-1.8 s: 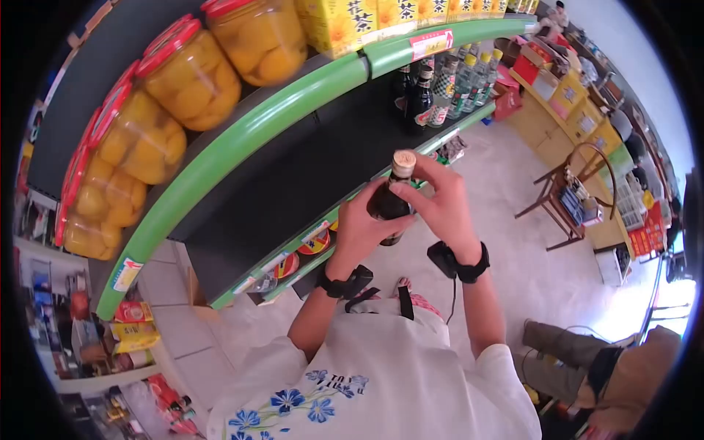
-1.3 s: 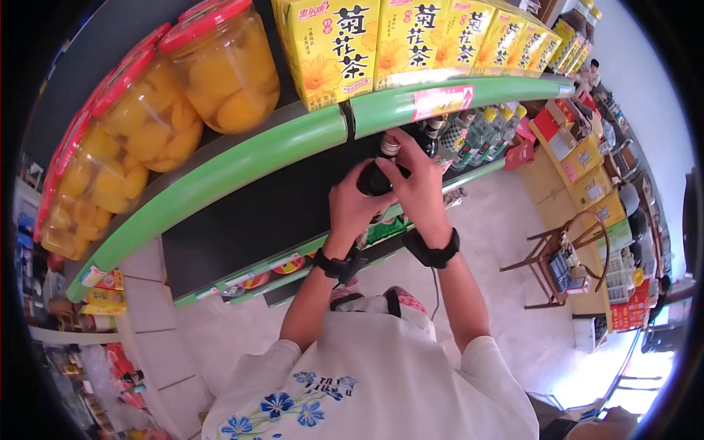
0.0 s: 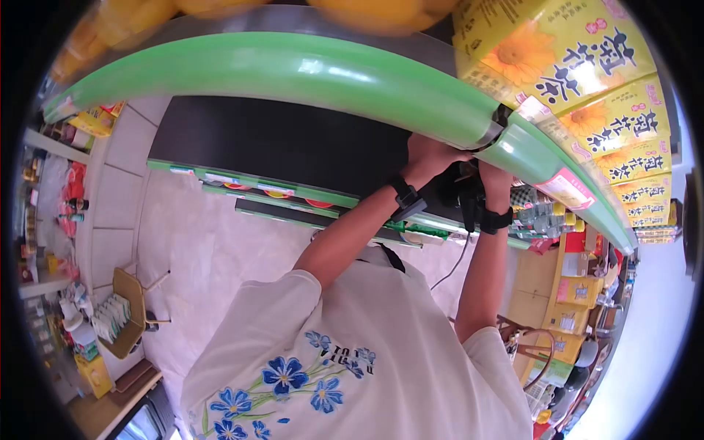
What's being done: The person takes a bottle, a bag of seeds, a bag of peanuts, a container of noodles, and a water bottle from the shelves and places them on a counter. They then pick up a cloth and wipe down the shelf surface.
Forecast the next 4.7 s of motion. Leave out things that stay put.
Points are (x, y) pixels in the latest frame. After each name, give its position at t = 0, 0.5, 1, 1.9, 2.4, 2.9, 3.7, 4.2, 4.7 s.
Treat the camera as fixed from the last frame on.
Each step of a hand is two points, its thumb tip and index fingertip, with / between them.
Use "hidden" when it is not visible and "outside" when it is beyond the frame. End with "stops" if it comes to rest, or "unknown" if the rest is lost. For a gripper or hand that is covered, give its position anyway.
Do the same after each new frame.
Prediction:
dark glass sauce bottle: (466, 167) hidden hidden hidden hidden hidden (453, 160) stops
left hand: (471, 156)/(458, 128) (462, 161)/(455, 139) (446, 166)/(441, 146) (437, 167)/(435, 149) (431, 176)/(433, 164) (318, 265)/(309, 266) (266, 343)/(269, 342) (250, 352)/(250, 347) (167, 317)/(171, 315)
right hand: (480, 152)/(481, 143) (482, 170)/(490, 161) (478, 173)/(485, 170) (472, 180)/(477, 169) (462, 185)/(469, 169) (412, 262)/(409, 251) (378, 275)/(379, 271) (245, 263)/(249, 259) (184, 234)/(185, 234)

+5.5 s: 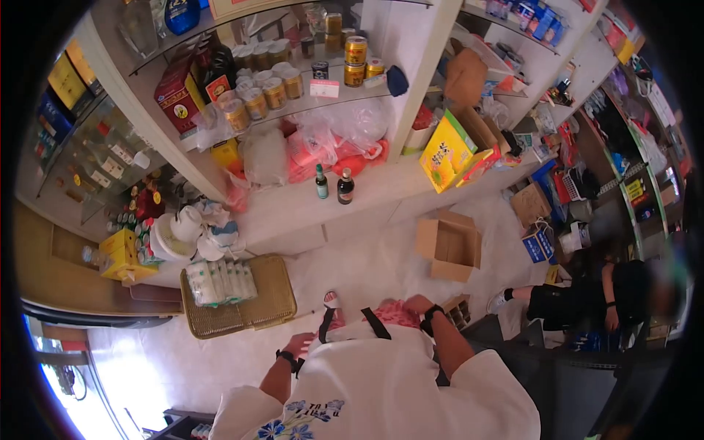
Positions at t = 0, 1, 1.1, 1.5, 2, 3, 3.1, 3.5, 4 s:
dark glass sauce bottle: (345, 188) (343, 185) (342, 185) (342, 184) (356, 176) (411, 259) (412, 282) (407, 395) outside
left hand: (310, 332)/(316, 334) (348, 189)/(337, 175) (347, 188)/(339, 175) (347, 183)/(344, 173) (360, 189)/(360, 172) (394, 268)/(418, 266) (395, 293)/(419, 292) (389, 397)/(412, 397) outside
right hand: (407, 311)/(406, 308) (342, 182)/(344, 169) (342, 181)/(343, 169) (344, 179)/(344, 169) (356, 171)/(359, 166) (419, 251)/(430, 257) (422, 280)/(431, 286) (414, 404)/(423, 405) outside

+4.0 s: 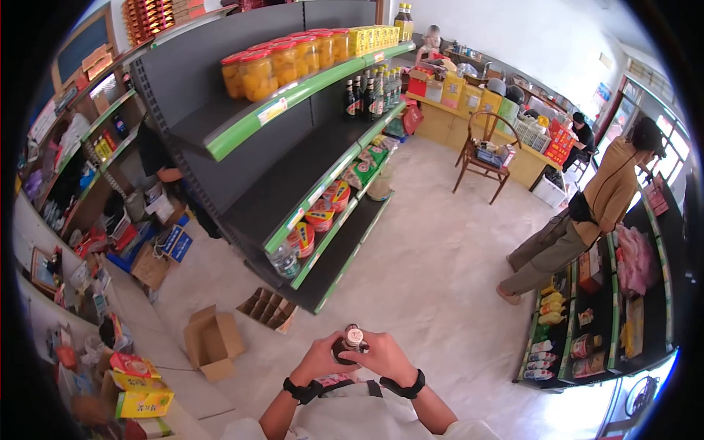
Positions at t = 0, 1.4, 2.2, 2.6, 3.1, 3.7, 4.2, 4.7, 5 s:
dark glass sauce bottle: (351, 345) (406, 137) (367, 100) (362, 103) (361, 107) (365, 111) (364, 108) stops
left hand: (358, 365)/(352, 339) (420, 138)/(404, 130) (377, 101)/(362, 93) (371, 100)/(360, 95) (370, 103)/(355, 99) (369, 107)/(356, 105) (369, 106)/(358, 105) (366, 109)/(356, 105) (364, 111)/(350, 104)
right hand: (347, 353)/(350, 339) (410, 125)/(407, 120) (370, 89)/(370, 87) (363, 91)/(360, 88) (362, 96)/(359, 92) stops

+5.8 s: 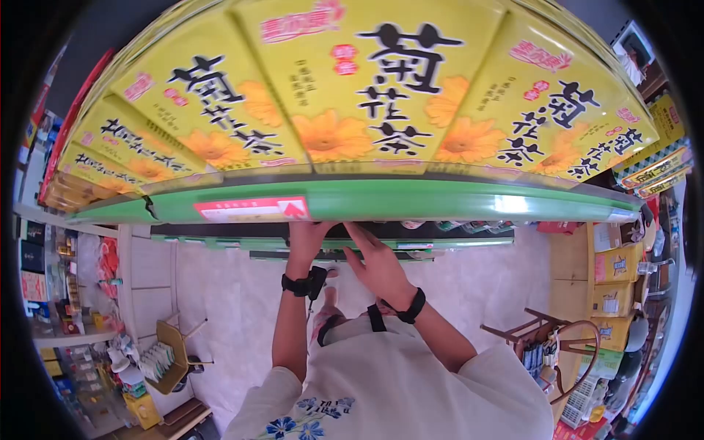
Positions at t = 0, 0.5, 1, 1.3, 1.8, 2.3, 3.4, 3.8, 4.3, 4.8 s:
slim green bottle with teal cap: hidden hidden (113, 282) (113, 282) (113, 282) (113, 282) (113, 282) (110, 283) (101, 278) (90, 276)
left hand: (338, 217)/(331, 204) (288, 280)/(280, 266) (284, 391)/(284, 391) (291, 384)/(297, 382) (189, 337)/(193, 336) (187, 345)/(191, 342) (111, 285)/(108, 286) (114, 280)/(111, 277) (104, 280)/(102, 275) (90, 285)/(92, 277)
right hand: (349, 252)/(348, 217) (342, 302)/(336, 294) (321, 296)/(321, 295) (298, 278)/(305, 275) (203, 289)/(209, 287) (194, 276)/(198, 278) (105, 283)/(102, 277) (106, 281)/(104, 279) (96, 277)/(96, 275) (83, 270)/(85, 268)

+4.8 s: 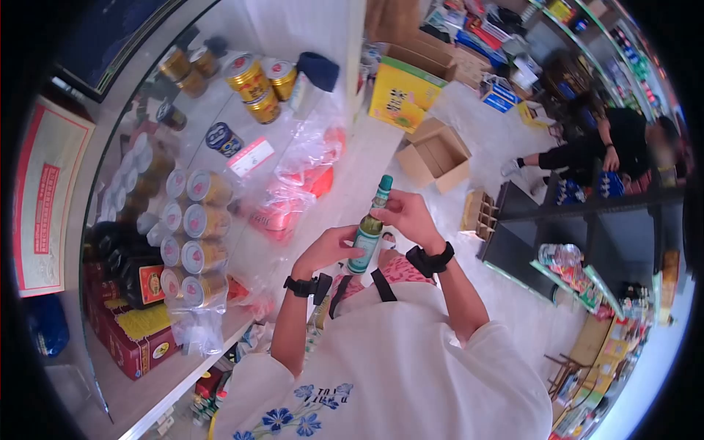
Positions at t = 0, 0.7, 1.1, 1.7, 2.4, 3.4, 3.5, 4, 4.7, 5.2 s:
slim green bottle with teal cap: (368, 229) (519, 303) (558, 337) (593, 330) (620, 325) (633, 293) stops
left hand: (363, 255)/(367, 231) (498, 313)/(507, 301) (542, 341)/(547, 331) (585, 334)/(587, 328) (612, 329)/(616, 319) (628, 296)/(631, 286) (628, 291)/(632, 282) (628, 288)/(629, 280) (618, 280)/(622, 273) (626, 289)/(629, 280)
right hand: (376, 212)/(379, 208) (538, 299)/(537, 298) (574, 339)/(572, 338) (602, 333)/(600, 333) (625, 326)/(627, 325) (638, 293)/(639, 292) (638, 289)/(639, 288) (637, 287)/(639, 284) (637, 290)/(638, 288) (633, 304)/(636, 299)

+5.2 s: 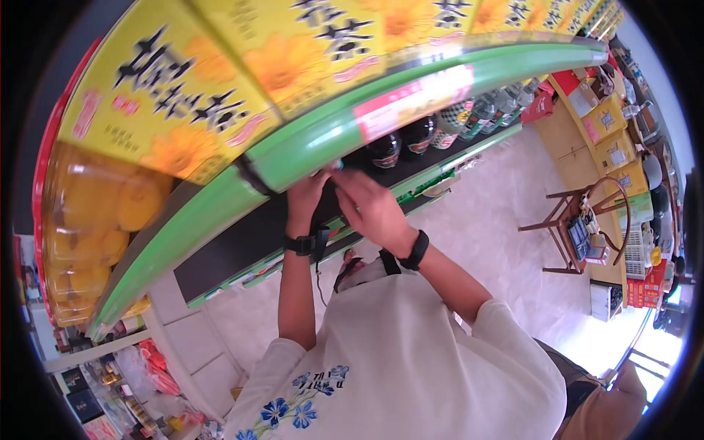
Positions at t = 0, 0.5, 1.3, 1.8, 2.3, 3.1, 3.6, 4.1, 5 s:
slim green bottle with teal cap: (333, 166) (340, 140) stops
patterned bag of seeds with yellow label: (469, 164) (469, 164) (469, 164) (469, 164) (469, 164) (452, 139) (456, 137) (466, 133) (503, 168)
left hand: (334, 169)/(320, 149) (362, 257)/(362, 247) (444, 284)/(441, 282) (466, 164)/(458, 163) (448, 139)/(437, 142) (446, 136)/(440, 143) (449, 136)/(442, 142) (457, 135)/(447, 139) (499, 185)/(483, 173)
right hand: (344, 197)/(337, 175) (459, 254)/(458, 250) (514, 278)/(511, 279) (505, 187)/(500, 188) (486, 137)/(478, 141) (462, 133)/(459, 137) (467, 131)/(460, 136) (477, 130)/(471, 134) (515, 162)/(504, 160)

